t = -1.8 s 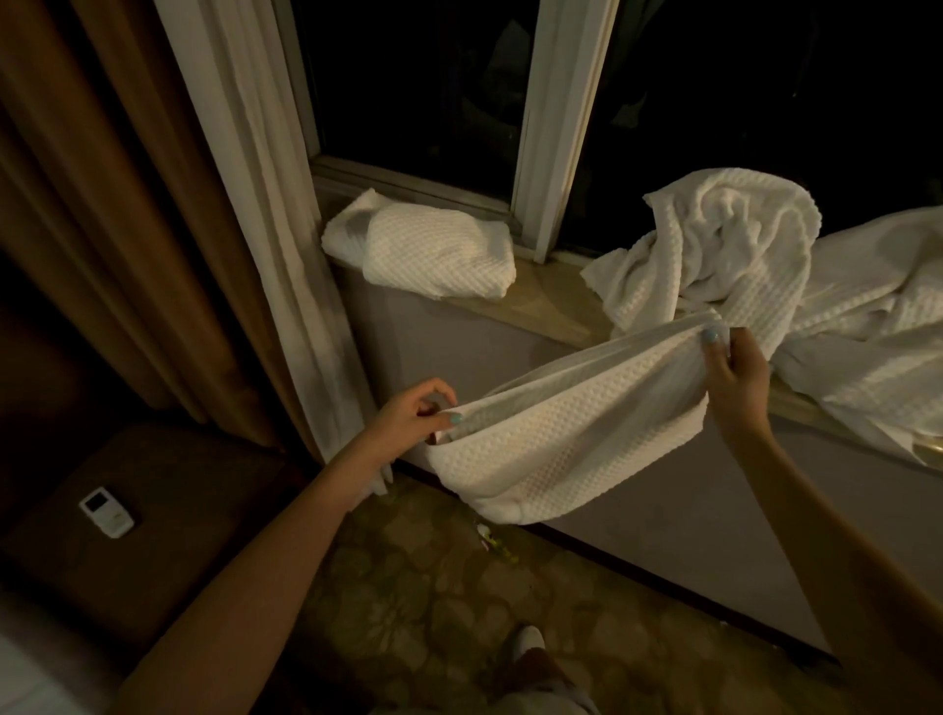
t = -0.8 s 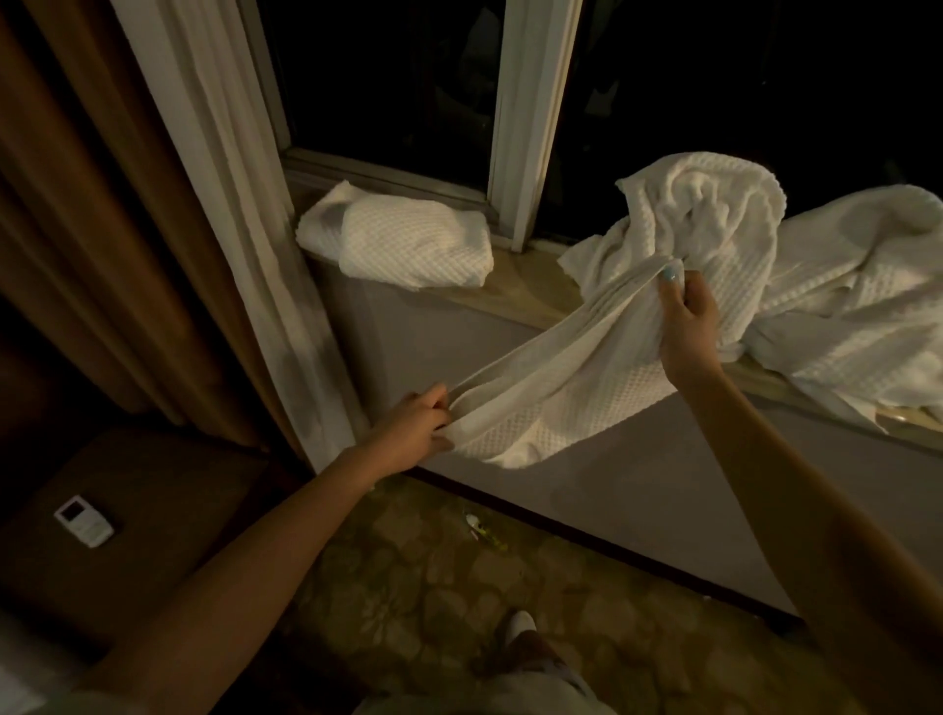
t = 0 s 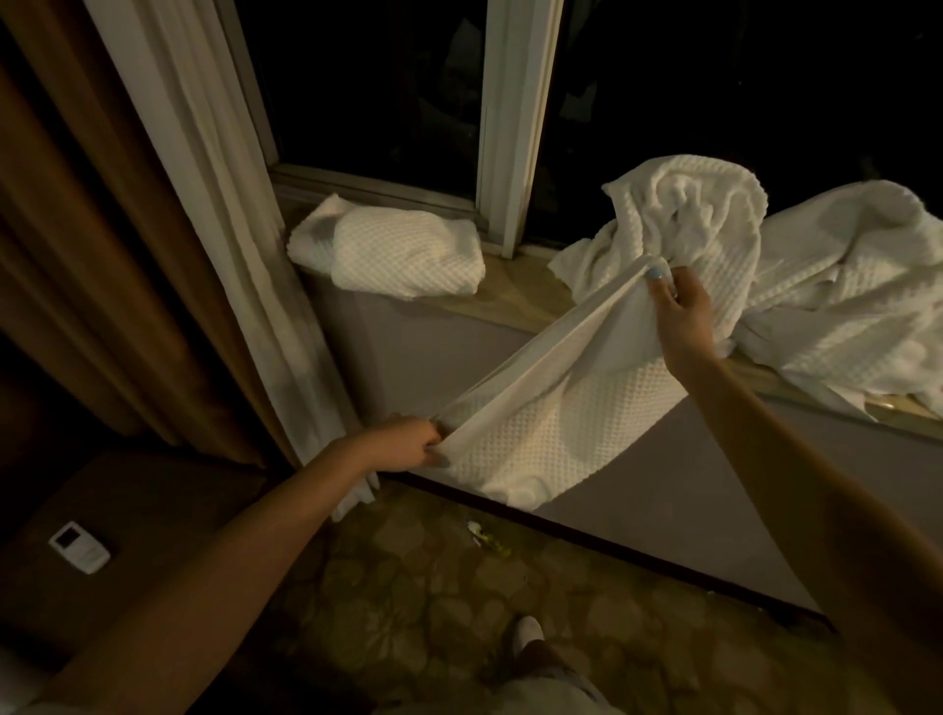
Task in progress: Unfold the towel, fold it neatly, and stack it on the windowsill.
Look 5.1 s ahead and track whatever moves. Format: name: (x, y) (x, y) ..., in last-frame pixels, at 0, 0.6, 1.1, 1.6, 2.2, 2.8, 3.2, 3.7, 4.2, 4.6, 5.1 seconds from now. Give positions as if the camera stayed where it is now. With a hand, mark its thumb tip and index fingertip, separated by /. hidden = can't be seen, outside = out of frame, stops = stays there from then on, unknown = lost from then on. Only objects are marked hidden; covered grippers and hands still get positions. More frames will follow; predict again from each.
white waffle-weave towel: (567, 398) (561, 416) (553, 407) (532, 389) (510, 333) (483, 305) (509, 315) (497, 314) (463, 242) (460, 254) (447, 256)
left hand: (446, 460)/(425, 468) (449, 443)/(427, 442) (431, 387)/(433, 392) (439, 328)/(442, 327) (357, 312)/(362, 307) (301, 213)/(315, 227) (365, 281)/(371, 266) (346, 245)/(338, 246) (358, 165)/(347, 184) (363, 216)/(343, 209) (356, 269)/(361, 274)
right hand: (651, 271)/(652, 287) (658, 292)/(652, 307) (662, 284)/(661, 296) (659, 284)/(656, 301) (624, 256)/(628, 252) (635, 194)/(629, 210) (645, 186)/(637, 209) (632, 201)/(629, 226) (574, 182)/(577, 199) (547, 190)/(535, 182) (529, 190)/(513, 190)

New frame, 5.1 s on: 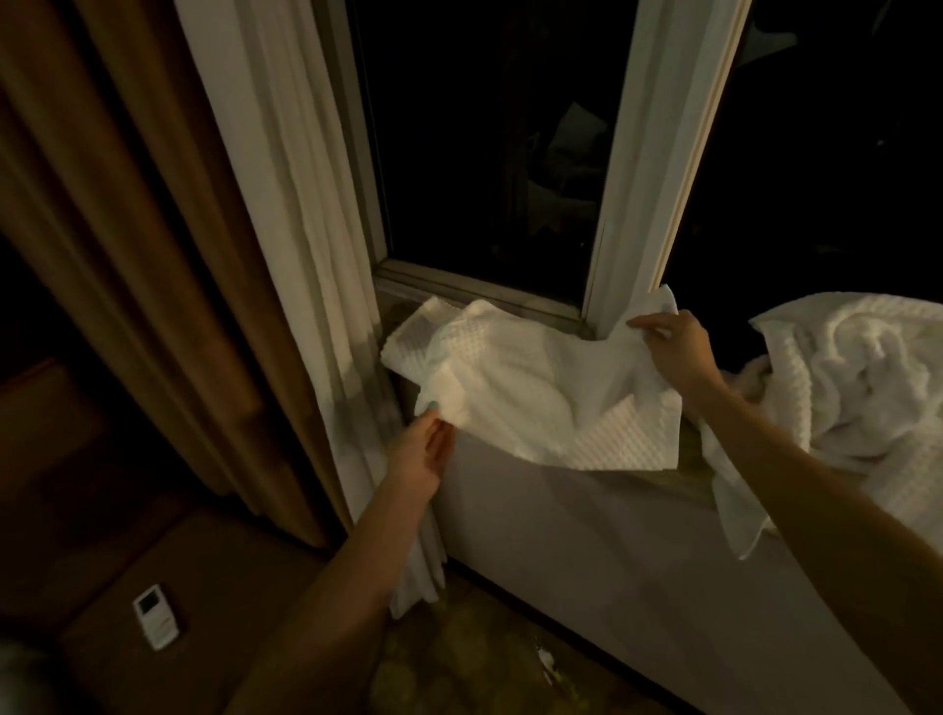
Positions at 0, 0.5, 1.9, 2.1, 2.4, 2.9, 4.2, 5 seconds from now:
white waffle-weave towel: (548, 395) (555, 392) (554, 399) (551, 406) (545, 409) (546, 409) (489, 386) (491, 391)
left hand: (445, 404)/(450, 407) (404, 399)/(417, 401) (605, 393)/(603, 362) (607, 388)/(609, 362) (604, 385)/(613, 366) (610, 393)/(618, 382) (477, 302)/(480, 327) (479, 337)/(471, 327)
right hand: (654, 327)/(633, 322) (682, 349)/(668, 346) (679, 379)/(672, 376) (652, 435)/(667, 386) (649, 447)/(674, 434) (652, 465)/(677, 469) (439, 411)/(427, 376) (524, 368)/(548, 386)

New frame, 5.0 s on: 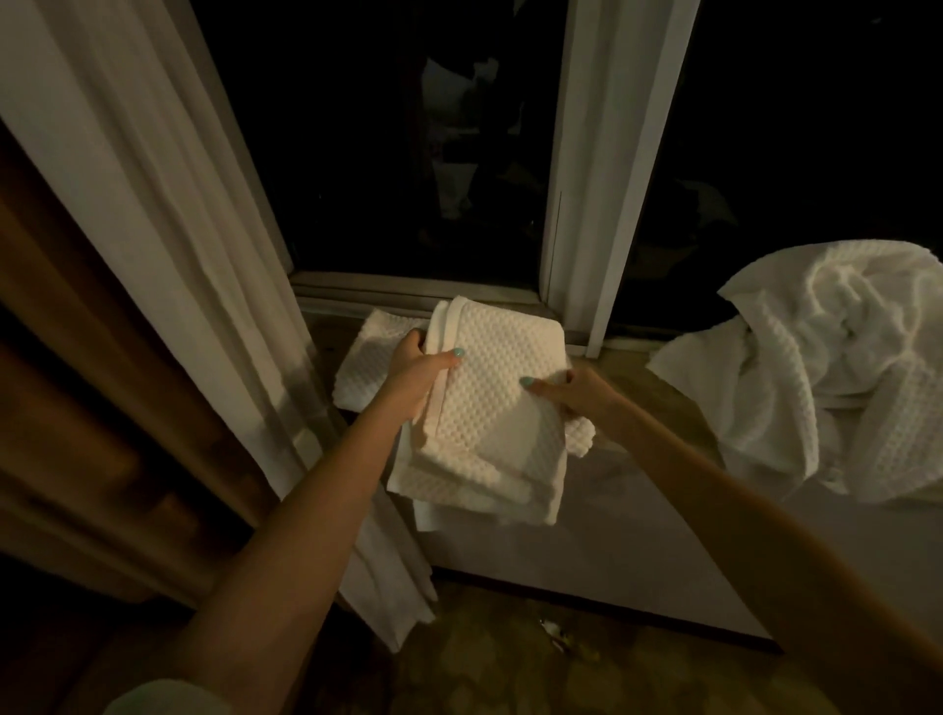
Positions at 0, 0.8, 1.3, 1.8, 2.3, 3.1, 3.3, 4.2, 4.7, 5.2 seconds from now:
white waffle-weave towel: (489, 413) (484, 385) (487, 388) (476, 397) (476, 407) (491, 369) (489, 376) (487, 390) (477, 372) (506, 360)
left hand: (460, 354)/(448, 344) (435, 343)/(410, 366) (444, 422)/(427, 430) (419, 427)/(418, 438) (435, 446)/(429, 453) (439, 371)/(436, 384) (434, 394)/(430, 405) (449, 443)/(433, 434) (413, 388)/(407, 382) (469, 304)/(443, 309)
right hand: (523, 379)/(546, 390) (484, 328)/(500, 282) (476, 284)/(484, 284) (442, 312)/(448, 299) (430, 318)/(441, 294) (480, 284)/(487, 279) (474, 279)/(495, 281) (478, 318)/(484, 297) (502, 305)/(505, 295) (569, 339)/(582, 359)

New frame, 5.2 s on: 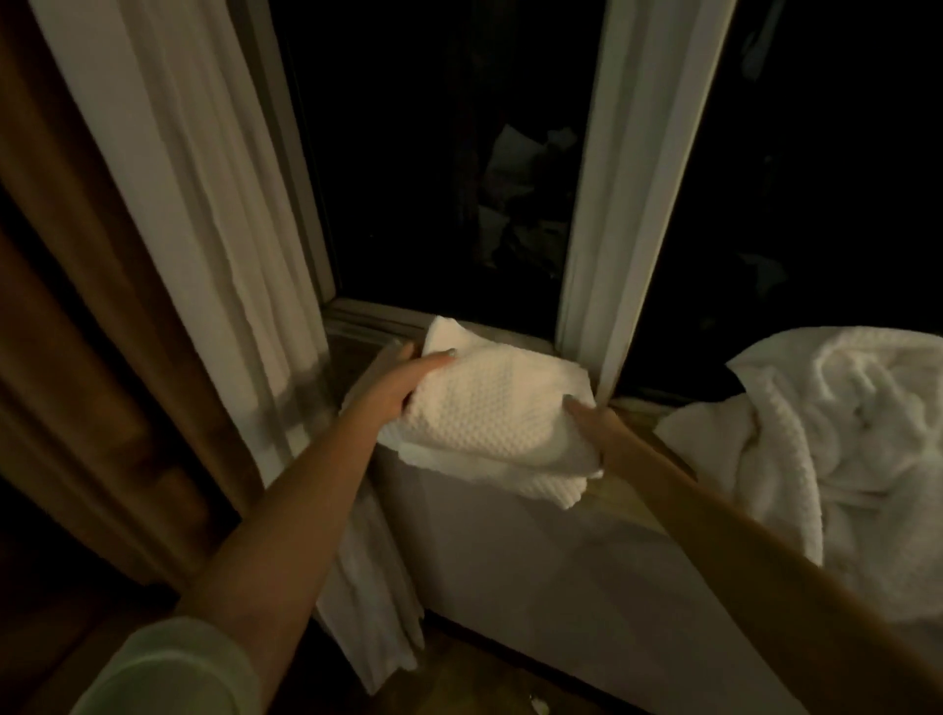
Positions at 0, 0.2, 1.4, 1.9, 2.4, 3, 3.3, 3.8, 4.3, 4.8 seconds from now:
white waffle-weave towel: (498, 401) (488, 391) (773, 597) stops
white waffle-weave towel: (858, 450) (858, 450) (835, 460) (842, 452) (918, 348) outside outside outside outside outside
left hand: (463, 342)/(444, 345) (449, 363)/(436, 364) (721, 340)/(698, 331) (778, 352)/(776, 369) (832, 136)/(833, 147) outside/(917, 6) (887, 421)/(832, 507) (942, 685)/outside (872, 703)/(871, 664) outside
right hand: (565, 390)/(581, 412) (555, 382)/(584, 412) (872, 352)/(893, 333) outside outside outside outside outside/(924, 613) outside outside

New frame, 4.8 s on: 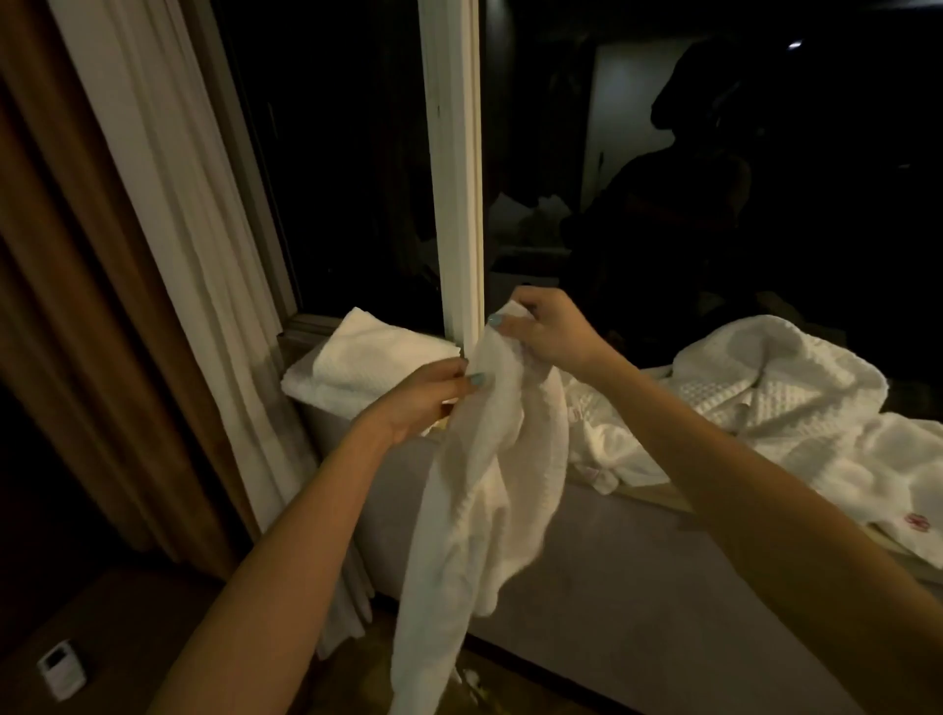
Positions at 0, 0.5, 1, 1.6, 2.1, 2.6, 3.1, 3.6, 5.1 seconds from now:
white waffle-weave towel: (486, 479) (502, 482) (464, 461) (461, 498) (497, 482) (477, 501) (412, 492) (454, 508) (444, 501)
left hand: (489, 378)/(496, 374) (483, 294)/(484, 294) (426, 261)/(431, 256) (396, 370)/(413, 367) (490, 410)/(465, 403) (457, 384)/(431, 393) (415, 363)/(386, 368) (373, 477)/(370, 467) (433, 388)/(419, 376)
right hand: (490, 317)/(510, 331) (514, 379)/(519, 398) (515, 457)/(519, 455) (515, 358)/(505, 375) (506, 352)/(493, 364) (534, 368)/(525, 387) (502, 420)/(511, 397) (479, 380)/(495, 399) (435, 362)/(443, 378)

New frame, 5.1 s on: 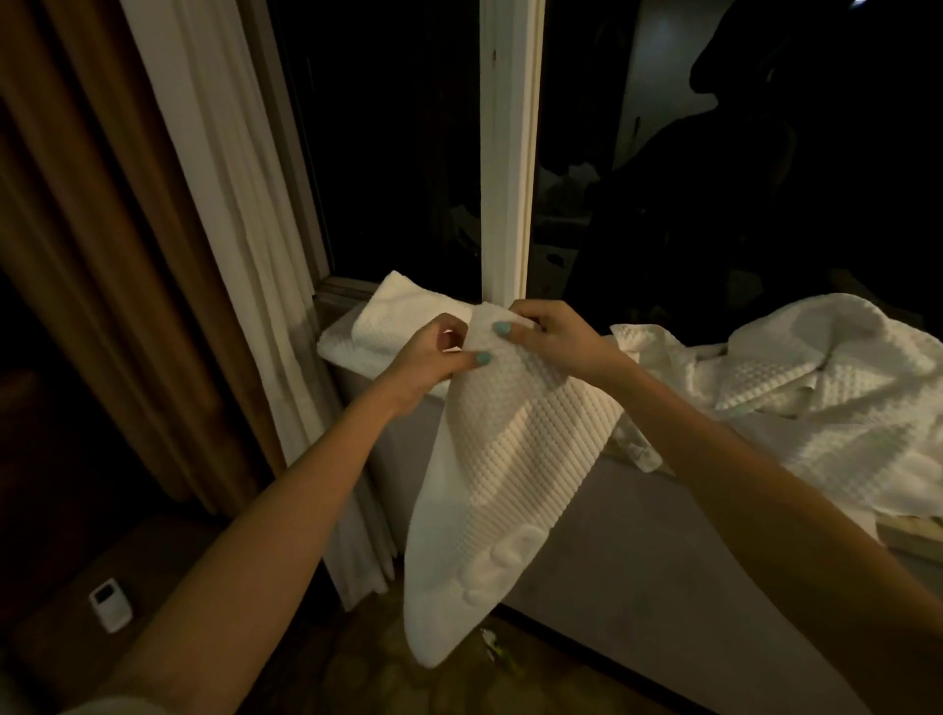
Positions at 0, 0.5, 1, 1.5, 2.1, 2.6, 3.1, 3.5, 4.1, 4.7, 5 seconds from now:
white waffle-weave towel: (501, 472) (556, 476) (590, 467) (585, 459) (634, 484) (592, 488) (527, 469) (542, 477) (552, 467) (497, 490) (469, 486)
left hand: (492, 356)/(476, 343) (513, 386)/(493, 382) (560, 370)/(544, 390) (544, 466)/(546, 465) (536, 515)/(524, 516) (525, 425)/(493, 428) (519, 391)/(504, 378) (555, 387)/(515, 371) (567, 371)/(531, 364) (469, 389)/(423, 369) (453, 398)/(413, 385)
right hand: (496, 328)/(504, 346) (534, 313)/(537, 333) (571, 323)/(565, 319) (591, 311)/(591, 321) (679, 335)/(681, 349) (725, 451)/(711, 452) (578, 527)/(571, 540) (557, 492)/(541, 492) (597, 470)/(579, 473) (562, 439)/(561, 464) (533, 460)/(543, 492)

